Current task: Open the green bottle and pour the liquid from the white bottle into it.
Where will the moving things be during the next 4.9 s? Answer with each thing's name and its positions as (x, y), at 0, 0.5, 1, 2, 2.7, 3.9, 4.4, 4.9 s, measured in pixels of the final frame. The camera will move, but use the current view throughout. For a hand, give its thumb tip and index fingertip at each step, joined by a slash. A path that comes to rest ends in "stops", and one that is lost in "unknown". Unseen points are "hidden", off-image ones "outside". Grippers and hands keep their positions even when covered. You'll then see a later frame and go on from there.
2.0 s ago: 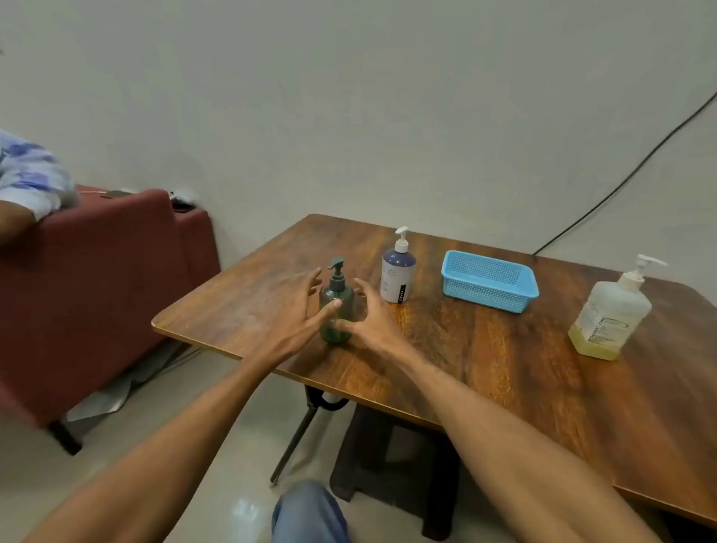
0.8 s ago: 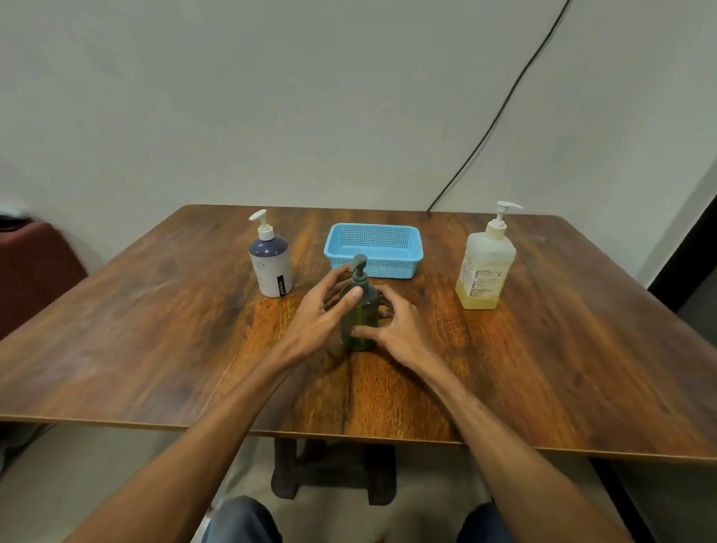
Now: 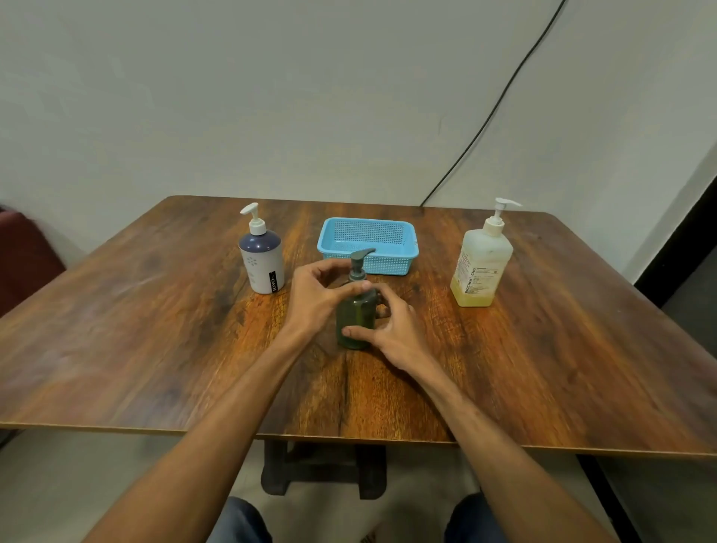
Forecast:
green pump cap with tube: (358, 263) (361, 266) (362, 264) (275, 286) (294, 334) (313, 338) stops
white bottle with yellow liquid: (481, 266) (481, 266) (481, 266) (481, 266) (481, 266) (481, 266) (484, 273) (467, 321)
white pump cap with tube: (497, 215) (497, 215) (497, 215) (497, 215) (497, 215) (497, 215) (498, 221) (482, 257)
left hand: (366, 285)/(357, 263) (377, 283)/(360, 260) (370, 281)/(360, 261) (292, 292)/(281, 276) (310, 342)/(299, 329) (472, 268)/(452, 239) (467, 270)/(448, 243) (454, 319)/(429, 280)
right hand: (342, 327)/(359, 285) (349, 330)/(364, 286) (346, 329)/(363, 285) (336, 329)/(357, 283) (343, 328)/(367, 285) (467, 271)/(521, 244) (463, 272)/(495, 253) (445, 318)/(483, 294)

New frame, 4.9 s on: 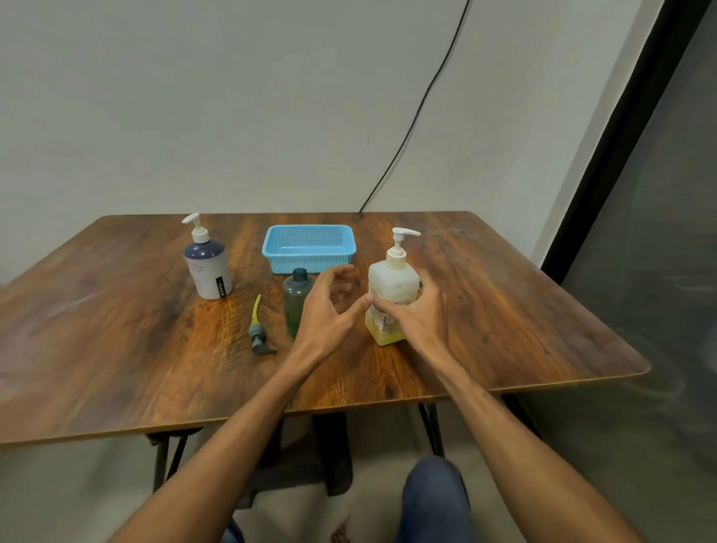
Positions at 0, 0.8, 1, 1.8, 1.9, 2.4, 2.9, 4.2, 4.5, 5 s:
white pump cap with tube: (398, 244) (400, 248) (399, 247) (398, 247) (399, 248) (399, 247) (400, 245) (404, 246) (406, 231) (436, 170)
left hand: (374, 294)/(353, 266) (397, 265)/(399, 251) (404, 264)/(395, 249) (404, 267)/(408, 253) (409, 266)/(400, 251) (413, 264)/(396, 250) (416, 262)/(398, 250) (408, 307)/(388, 262) stops
right hand: (371, 298)/(402, 275) (374, 312)/(399, 270) (373, 313)/(399, 271) (375, 314)/(401, 269) (375, 314)/(402, 270) (372, 315)/(402, 270) (374, 316)/(403, 269) (398, 263)/(410, 236) (397, 241)/(404, 230) (423, 175)/(434, 166)

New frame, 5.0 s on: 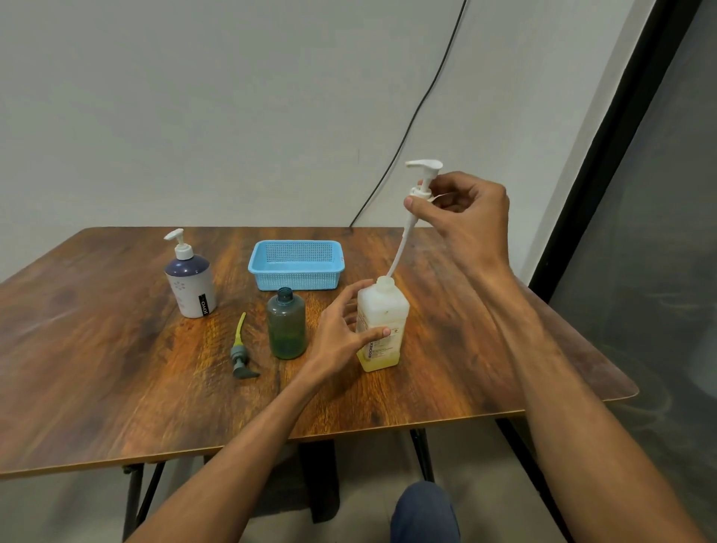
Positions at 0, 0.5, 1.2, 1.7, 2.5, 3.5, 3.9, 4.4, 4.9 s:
green bottle: (286, 325) (286, 325) (286, 325) (286, 325) (286, 322) (272, 305) stops
white bottle with yellow liquid: (382, 325) (382, 325) (382, 324) (381, 324) (349, 302) (328, 277) (332, 272) (337, 267) (339, 264)
white pump cap with tube: (421, 194) (425, 233) (415, 333) (378, 342) stops
left hand: (390, 329)/(373, 283) (390, 328)/(372, 281) (390, 329)/(372, 282) (386, 323)/(359, 273) (307, 323)/(269, 285) (293, 314)/(275, 270) stops
right hand: (409, 197)/(419, 188) (415, 236)/(420, 222) (406, 341)/(412, 335) (377, 344)/(397, 292) (331, 321)/(356, 269) (329, 301)/(324, 245) (333, 302)/(323, 245) (337, 300)/(321, 242) (339, 297)/(321, 237)

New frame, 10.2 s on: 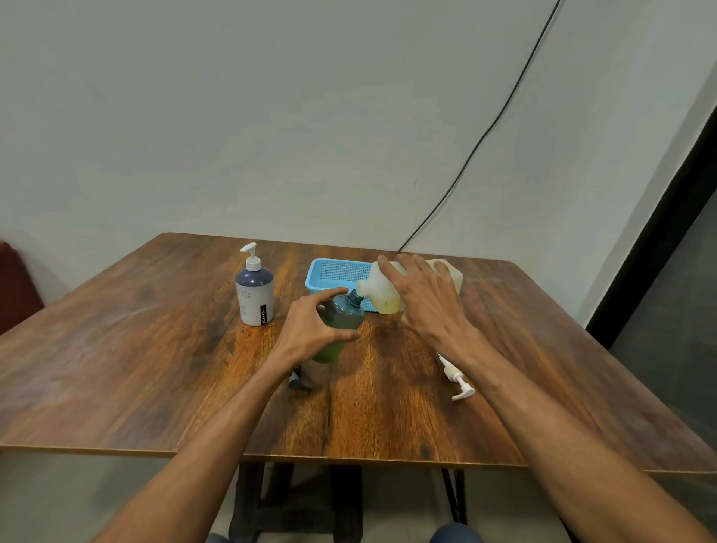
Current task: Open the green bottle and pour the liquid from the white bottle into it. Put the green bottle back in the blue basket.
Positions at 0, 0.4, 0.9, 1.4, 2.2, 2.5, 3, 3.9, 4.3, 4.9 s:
green bottle: (338, 321) (338, 321) (339, 321) (340, 321) (342, 321) (343, 322) (344, 325) (341, 338) stops
white bottle with yellow liquid: (406, 287) (406, 286) (407, 286) (407, 286) (409, 284) (409, 287) (401, 299) (402, 331) (397, 326) (397, 326)
left hand: (359, 332)/(345, 286) (359, 331)/(344, 285) (359, 332)/(346, 286) (360, 333)/(347, 286) (361, 333)/(349, 286) (363, 333)/(350, 287) (365, 335)/(349, 290) (363, 349)/(340, 311) (337, 342)/(312, 300) (275, 371)/(307, 347)
right hand: (401, 314)/(385, 256) (400, 312)/(384, 255) (404, 313)/(386, 255) (402, 312)/(387, 255) (405, 311)/(389, 253) (408, 313)/(391, 257) (397, 326)/(395, 267) (380, 341)/(414, 301) (388, 332)/(432, 304) (321, 357)/(354, 315)

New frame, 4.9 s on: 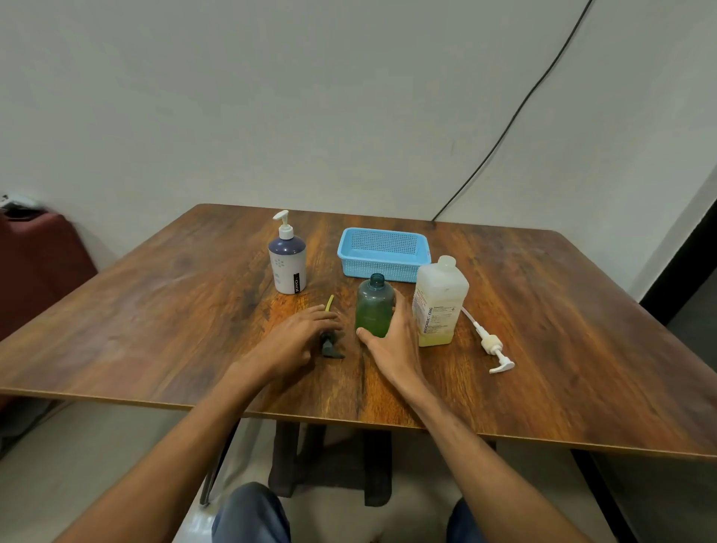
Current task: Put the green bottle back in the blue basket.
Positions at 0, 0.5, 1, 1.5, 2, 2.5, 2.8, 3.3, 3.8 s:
green pump cap with tube: (328, 338) (334, 296) (356, 209) (366, 235) (373, 264) (370, 265) (371, 267) (373, 267) (378, 264)
left hand: (311, 342)/(343, 319) (332, 306)/(340, 283) (367, 220)/(358, 204) (379, 244)/(368, 230) (374, 283)/(378, 265) (380, 281)/(371, 264) (381, 281)/(366, 253) (387, 279)/(364, 258) (386, 276)/(371, 263)

